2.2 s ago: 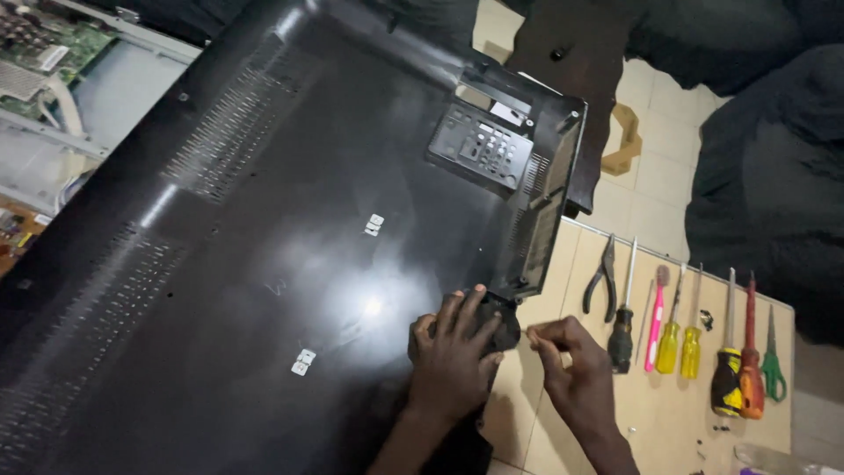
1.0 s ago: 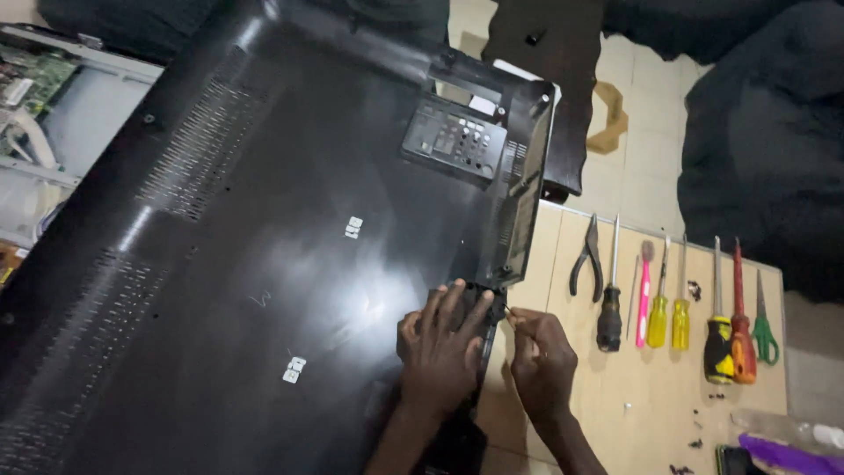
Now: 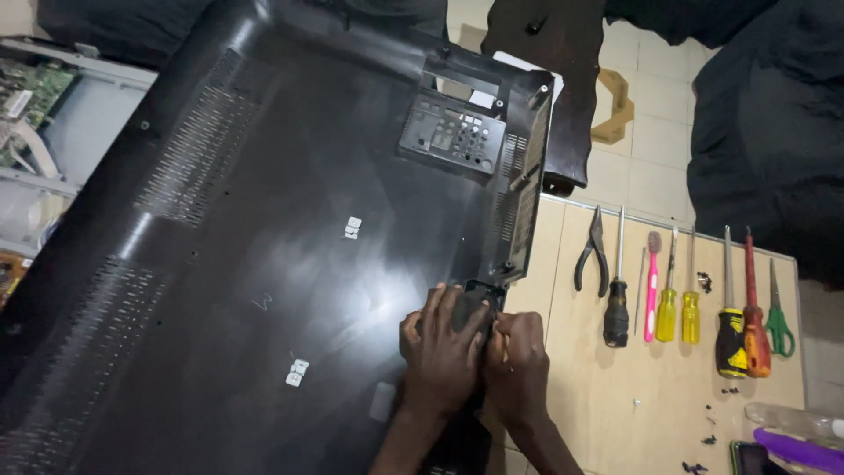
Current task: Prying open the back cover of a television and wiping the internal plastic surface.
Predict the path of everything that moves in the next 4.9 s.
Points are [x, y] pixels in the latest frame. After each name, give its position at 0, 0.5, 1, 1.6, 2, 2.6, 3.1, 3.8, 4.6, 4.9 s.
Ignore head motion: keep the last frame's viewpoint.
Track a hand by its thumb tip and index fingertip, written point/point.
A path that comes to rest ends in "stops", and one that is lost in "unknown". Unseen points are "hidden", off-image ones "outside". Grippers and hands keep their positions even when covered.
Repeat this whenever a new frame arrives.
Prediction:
black wiping cloth: [471, 309] [473, 308] [467, 306] [470, 309] [473, 308] [470, 313] [459, 309] [470, 312] [471, 321] [479, 327]
thin metal pry tool: [501, 330] [526, 345] [517, 333] [521, 328] [502, 320] [498, 322] [504, 326] [502, 331] [516, 341] [521, 366]
left hand: [481, 338]/[484, 303] [472, 341]/[480, 303] [471, 343]/[481, 299] [473, 341]/[481, 299] [479, 349]/[488, 302] [469, 358]/[480, 306] [467, 347]/[477, 303] [470, 353]/[481, 311] [474, 361]/[489, 322] [474, 357]/[483, 331]
right hand: [497, 339]/[496, 327] [515, 338]/[519, 338] [509, 331]/[515, 332] [520, 333]/[523, 334] [504, 330]/[506, 329] [500, 331]/[504, 331] [512, 341]/[512, 338] [505, 342]/[510, 345] [505, 345]/[514, 351] [509, 382]/[519, 383]

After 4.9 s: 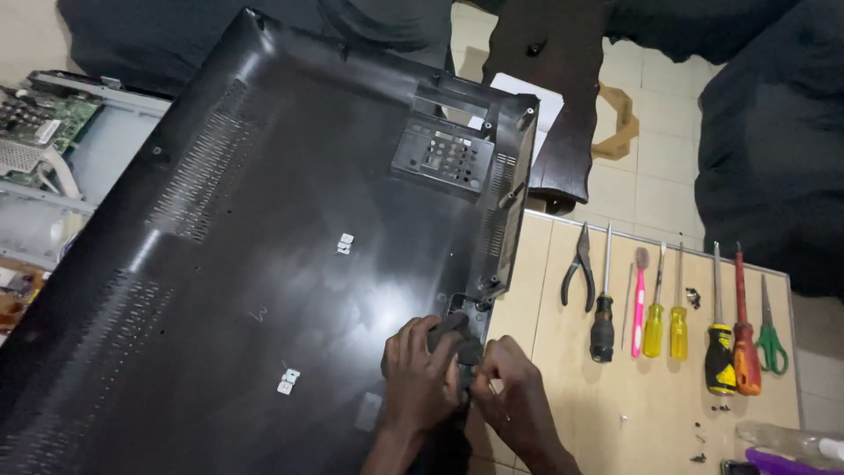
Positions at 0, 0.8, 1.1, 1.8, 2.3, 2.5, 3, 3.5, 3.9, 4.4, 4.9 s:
black wiping cloth: [454, 336] [458, 341] [455, 341] [453, 378] [447, 368] [448, 369] [446, 371] [446, 375] [447, 382] [449, 416] outside
thin metal pry tool: [488, 372] [494, 338] [487, 338] [488, 388] [475, 379] [466, 365] [465, 347] [472, 351] [478, 356] [543, 378] [537, 447]
left hand: [450, 366]/[457, 341] [450, 363]/[454, 341] [444, 366]/[451, 347] [429, 396]/[440, 390] [433, 383]/[440, 378] [432, 385]/[439, 377] [427, 391]/[430, 392] [418, 392]/[424, 391] [419, 398]/[424, 396] [412, 423]/[416, 422] outside
right hand: [477, 388]/[485, 388] [484, 335]/[495, 341] [477, 332]/[486, 338] [476, 383]/[483, 383] [464, 376]/[462, 358] [463, 367]/[465, 364] [470, 372]/[467, 368] [486, 365]/[493, 376] [480, 365]/[499, 382] [540, 381]/[549, 385] [528, 444]/[543, 455]

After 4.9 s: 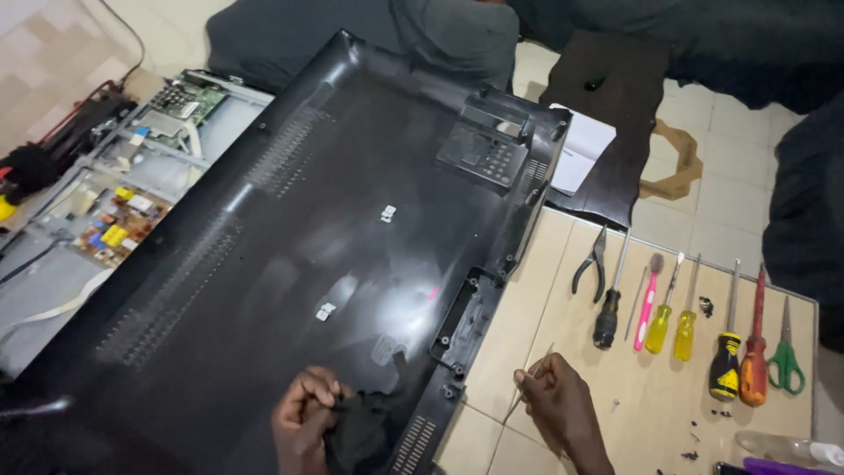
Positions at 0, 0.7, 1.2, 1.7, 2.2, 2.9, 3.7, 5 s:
black plastic TV back cover: [310, 251] [310, 251] [313, 254] [306, 260] [301, 259] [297, 268] [323, 271] [338, 270]
black wiping cloth: [363, 426] [380, 443] [480, 340] [462, 328] [473, 307] [471, 318] [462, 328] [466, 315]
thin metal pry tool: [527, 385] [508, 382] [513, 393] stops
left hand: [331, 417]/[327, 404] [351, 434]/[337, 410] [447, 409]/[412, 358] [466, 396]/[427, 335] [471, 389]/[432, 331] [472, 390]/[430, 333] [474, 376]/[425, 331] [445, 399]/[404, 337]
right hand: [519, 376]/[531, 387] [504, 381]/[508, 387] [495, 335]/[507, 334] [463, 331]/[445, 322] [470, 324]/[457, 307] [476, 326]/[456, 312] [458, 340]/[457, 318] [479, 287]/[478, 282]

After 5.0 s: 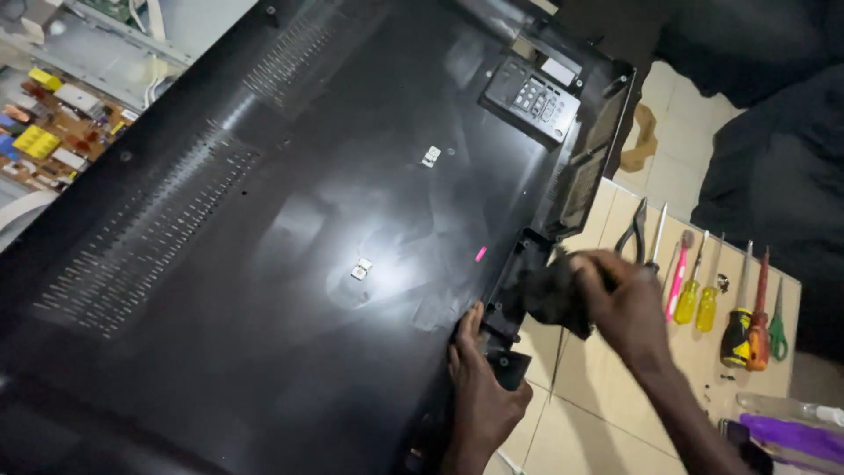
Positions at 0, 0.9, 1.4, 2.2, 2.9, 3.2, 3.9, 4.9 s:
black plastic TV back cover: [327, 211] [339, 204] [335, 207] [321, 215] [323, 252] [318, 264] [293, 302] [286, 359]
black wiping cloth: [557, 296] [530, 310] [586, 217] [659, 265] [632, 219] [430, 412] [417, 383] outside
left hand: [520, 382]/[475, 312] [526, 385]/[484, 313] [520, 378]/[482, 323] [538, 417]/[477, 327] outside outside outside outside
right hand: [582, 268]/[573, 260] [527, 299]/[539, 305] [591, 229]/[575, 200] [636, 251]/[621, 227] [595, 180]/[575, 192] [444, 410]/[432, 395] [426, 393]/[408, 384] outside

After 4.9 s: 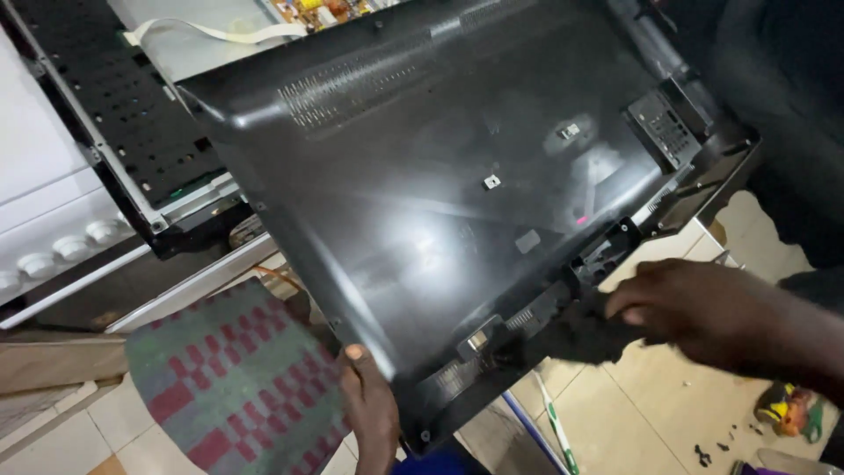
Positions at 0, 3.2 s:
black wiping cloth: [587, 330] [357, 284]
right hand: [642, 319]/[619, 322] [368, 281]/[337, 263]

